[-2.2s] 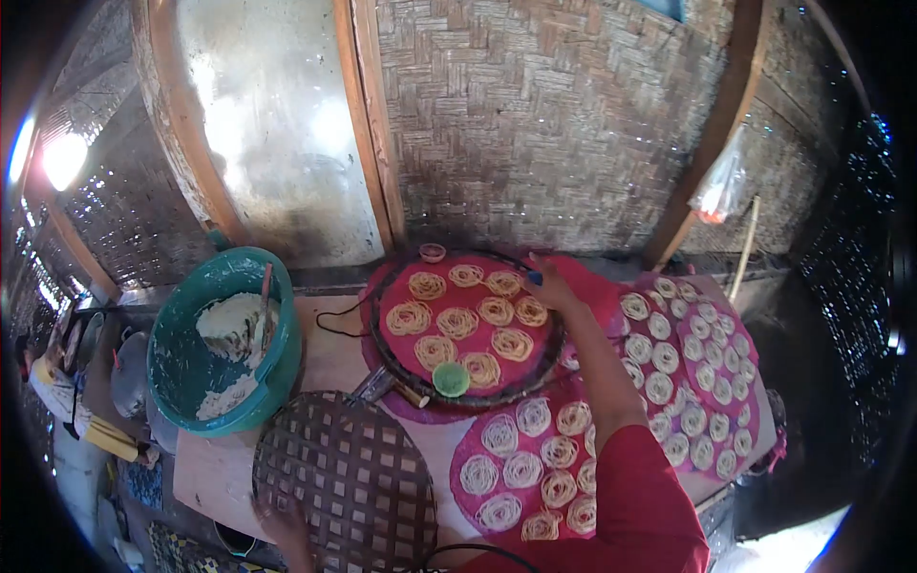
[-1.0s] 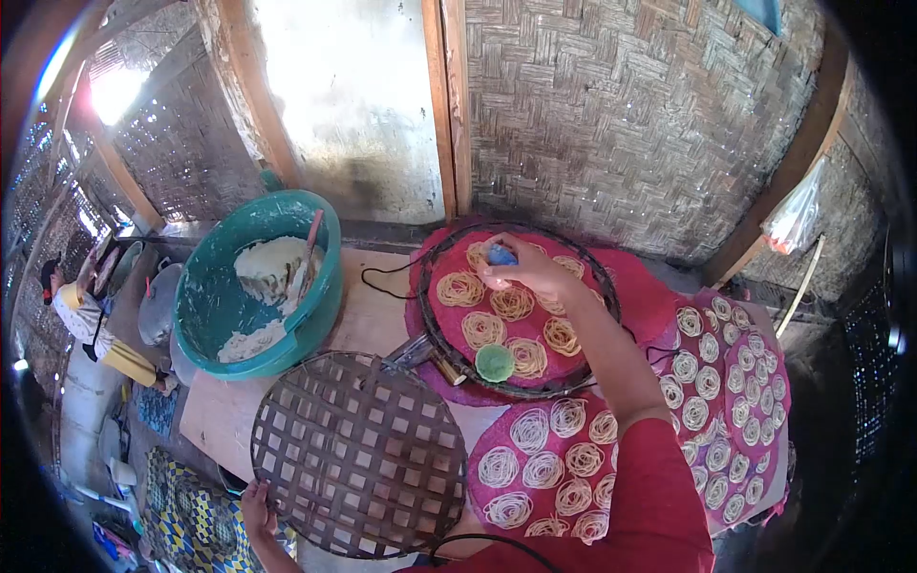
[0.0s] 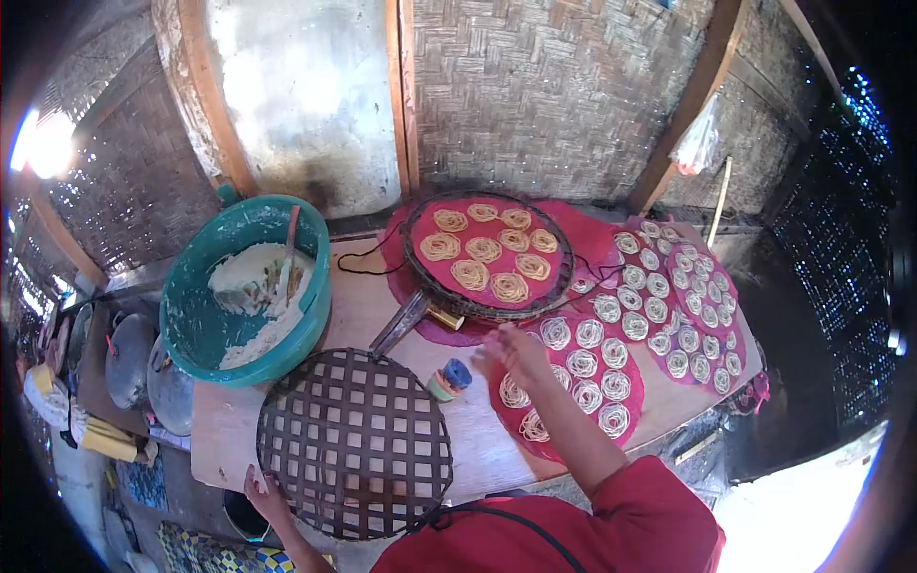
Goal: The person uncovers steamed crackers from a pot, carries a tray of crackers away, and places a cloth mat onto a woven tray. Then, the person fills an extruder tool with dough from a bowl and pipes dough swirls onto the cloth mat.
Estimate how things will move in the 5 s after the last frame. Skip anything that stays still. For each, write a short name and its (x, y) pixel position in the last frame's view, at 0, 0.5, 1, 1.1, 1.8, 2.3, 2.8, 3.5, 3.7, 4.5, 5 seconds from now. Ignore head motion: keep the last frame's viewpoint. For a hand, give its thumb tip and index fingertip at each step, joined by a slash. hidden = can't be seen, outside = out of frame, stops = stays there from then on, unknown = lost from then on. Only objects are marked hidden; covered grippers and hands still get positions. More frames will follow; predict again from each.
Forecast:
woven bamboo tray: (355, 443) (356, 442) (356, 442) (356, 442) (366, 415) (366, 415) (366, 415) (366, 415) (366, 415) hidden hidden
woven bamboo tray: (487, 256) (487, 254) (489, 244) (489, 243) (550, 343) (641, 526) outside (632, 557) (605, 483) (349, 449) (350, 447)
pink mat with steamed crackers: (486, 252) (488, 250) (490, 240) (490, 239) (557, 362) outside outside outside stops
left hand: (267, 472)/(249, 463) (260, 450)/(249, 438) (249, 456)/(244, 446) (249, 455)/(245, 446) (361, 346)/(362, 325) (562, 476)/(572, 463) (601, 446)/(605, 437) (525, 519)/(526, 499) (483, 524)/(479, 500) (247, 464)/(231, 453) (488, 324)/(471, 281)
right hand: (498, 326)/(492, 324) (518, 305)/(517, 305) (512, 281)/(513, 274) (512, 281)/(511, 273) (613, 470)/(615, 432) outside outside outside outside/(652, 563) (470, 451)/(481, 455) (522, 215)/(526, 205)

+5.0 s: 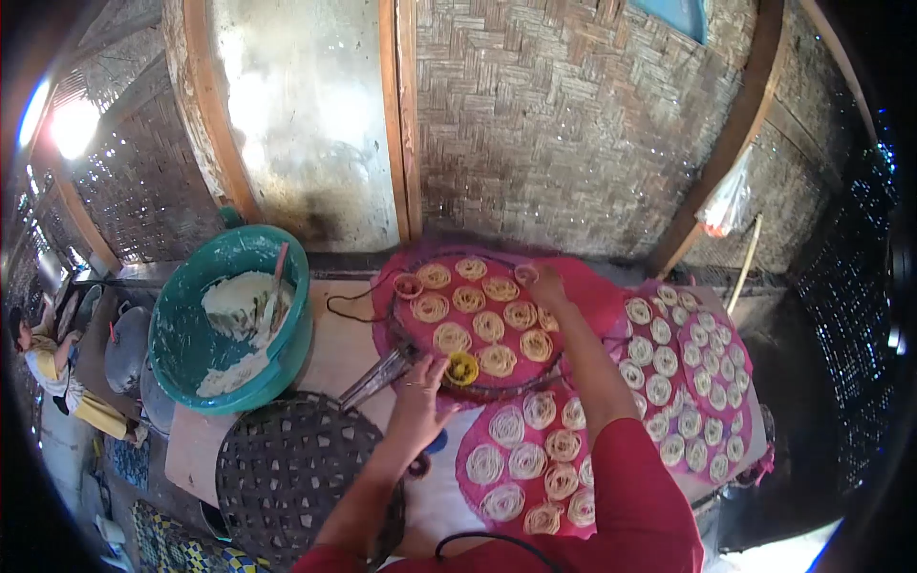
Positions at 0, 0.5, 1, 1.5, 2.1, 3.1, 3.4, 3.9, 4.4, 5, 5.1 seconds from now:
woven bamboo tray: (477, 324) (477, 324) (477, 324) (477, 324) (478, 323) (629, 508) outside outside outside outside outside
pink mat with steamed crackers: (477, 318) (477, 318) (477, 318) (477, 318) (479, 318) (625, 516) outside outside outside outside outside
small yellow cup: (461, 368) (451, 373) (395, 428) stops
small pink cup: (407, 285) (407, 285) (407, 288) (432, 440) (432, 440) hidden hidden hidden hidden hidden hidden
small pink cup: (526, 274) (497, 245) (408, 278) (431, 439) stops
left hand: (454, 403)/(439, 357) (459, 381)/(446, 345) (407, 435)/(386, 409) (390, 434)/(379, 408) (386, 312)/(383, 304) (503, 455)/(512, 432) (577, 557)/(583, 555) outside outside/(472, 571) outside outside/(463, 561)
right hand: (521, 277)/(527, 265) (485, 252)/(488, 235) (394, 295)/(394, 277) (453, 412)/(454, 395) (551, 359)/(547, 354) outside/(689, 562) outside outside unknown

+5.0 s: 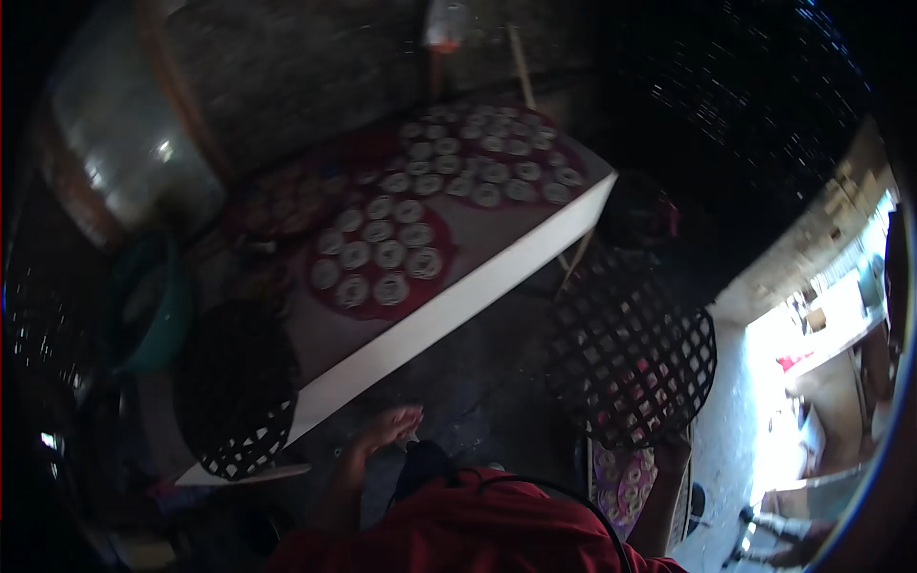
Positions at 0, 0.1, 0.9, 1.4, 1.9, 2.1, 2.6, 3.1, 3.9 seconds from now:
woven bamboo tray: (630, 351) (493, 276) (219, 385) stops
pink mat with steamed crackers: (287, 201) (287, 201) (287, 201) (287, 201) (287, 201) (287, 201) (305, 217) (305, 210) (308, 219)
small blue cup: (333, 169) (333, 169) (333, 169) (332, 169) (281, 192) (268, 256) stops
small blue cup: (251, 191) (251, 191) (251, 191) (251, 191) (252, 190) (248, 179) (247, 219) (249, 271) (249, 271)
small orange-pink cup: (274, 225) (274, 225) (274, 225) (273, 228) (253, 187) (249, 177) hidden hidden hidden
left hand: (408, 414)/(414, 414) (315, 353)/(341, 346) (174, 297)/(157, 283) (275, 218)/(267, 196) (258, 186)/(253, 174) (251, 173)/(248, 164) (245, 236)/(243, 226) (239, 208)/(242, 203) (249, 184)/(246, 189)
right hand: (667, 436)/(672, 408) (606, 367)/(600, 328) (304, 193)/(304, 191) (332, 175)/(322, 164) (275, 187)/(269, 186) (266, 249)/(251, 242) (337, 155)/(338, 158) (329, 156)/(332, 156) (335, 172)/(339, 174)

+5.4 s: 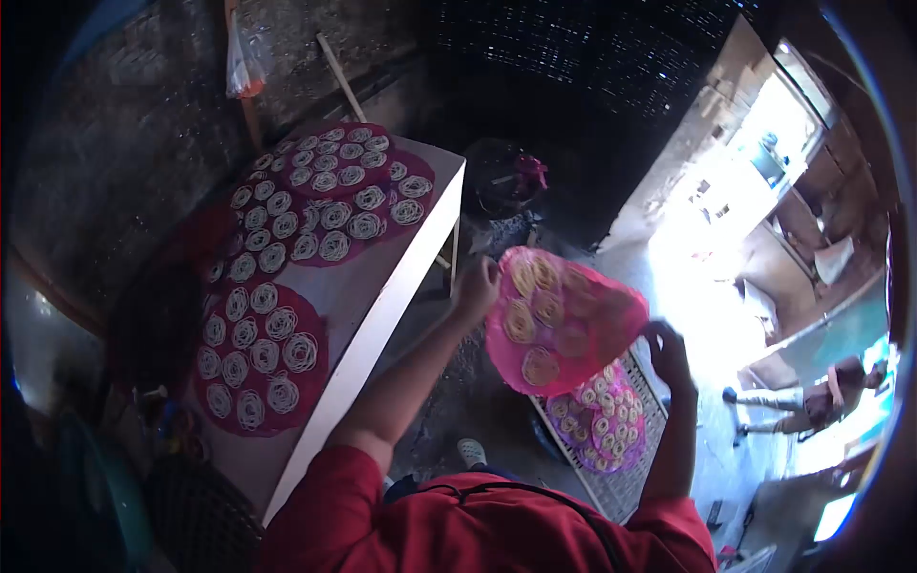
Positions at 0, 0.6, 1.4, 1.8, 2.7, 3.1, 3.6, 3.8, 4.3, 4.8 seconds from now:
pink mat with steamed crackers: (559, 322) (537, 368) stops
pink mat with raw dough swirls: (261, 357) (261, 357) (261, 357) (261, 357) (261, 357) (261, 357) (261, 357) (263, 357) (263, 359) (240, 361)
left hand: (499, 271)/(490, 265) (379, 505)/(377, 504) unknown
right hand: (649, 333)/(645, 331) (505, 430)/(500, 428) (320, 209)/(260, 196) (291, 175)/(248, 149) (219, 200)/(218, 186) (249, 177)/(246, 168) (286, 291)/(291, 277) (287, 294)/(299, 286) (273, 287)/(286, 288) (261, 285)/(267, 283)

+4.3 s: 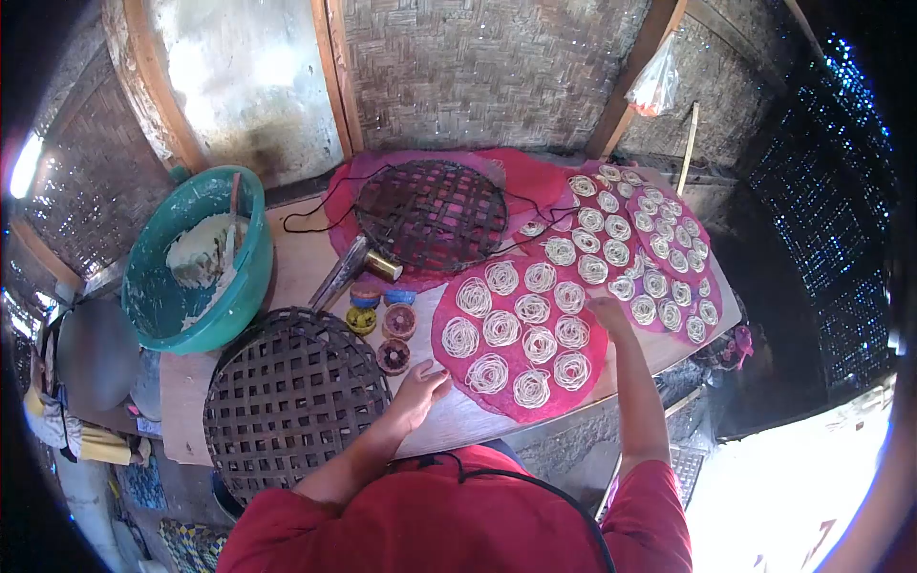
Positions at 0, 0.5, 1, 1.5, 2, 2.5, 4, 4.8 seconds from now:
woven tray with string handles: (431, 216) (431, 216) (431, 216) (431, 216) (431, 216) (431, 219) (520, 384) (511, 360)
pink mat with raw dough swirls: (520, 338) (525, 334) (489, 236) (437, 212) (434, 214) (434, 213) (523, 386) (518, 356)
left hand: (442, 368)/(437, 361) (457, 359)/(456, 361) (380, 170)/(381, 178) (367, 179)/(363, 182) (360, 184)/(354, 182) (342, 189)/(343, 192) (325, 340)/(325, 235) (310, 456)/(307, 445)
right hand: (585, 297)/(588, 305) (592, 294)/(593, 295) (585, 198)/(580, 202) (504, 196)/(505, 201) (509, 207)/(513, 211) (531, 192)/(538, 189) (757, 165)/(729, 168) (704, 340)/(706, 342)

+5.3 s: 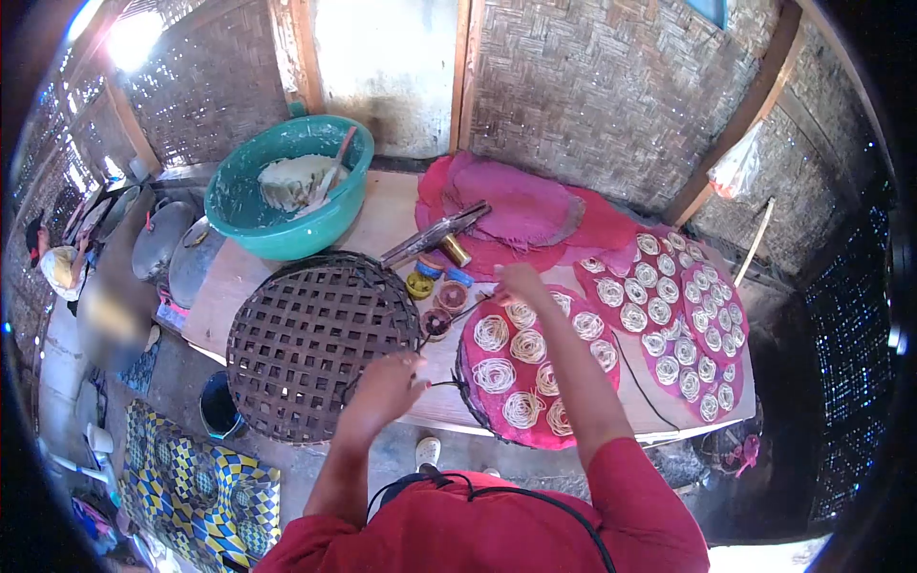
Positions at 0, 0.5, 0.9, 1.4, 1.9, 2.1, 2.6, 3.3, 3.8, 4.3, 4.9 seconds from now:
small blue cup: hidden hidden (501, 271) (461, 355) stops
small pink cup: hidden hidden (505, 267) (464, 349) (583, 295) stops
small pink cup: (451, 295) (449, 296) (511, 264) (468, 346) (587, 292) (588, 294) (591, 392) (597, 411) stops
left hand: (420, 380)/(418, 362) (341, 380)/(341, 368) (405, 363)/(409, 349) (460, 366)/(459, 332) (462, 368)/(460, 326) (463, 365)/(462, 327) (455, 371)/(454, 328) (432, 366)/(434, 329) (395, 277)/(391, 252) (259, 293)/(248, 279) (214, 380)/(217, 384)
right hand: (499, 270)/(500, 276) (460, 285)/(474, 275) (512, 257)/(512, 260) (481, 335)/(484, 332) (597, 289)/(601, 290) (599, 293)/(602, 293) (605, 383)/(604, 375) (615, 405)/(618, 400) (634, 401)/(644, 392) (536, 365)/(537, 354) (384, 372)/(377, 365)

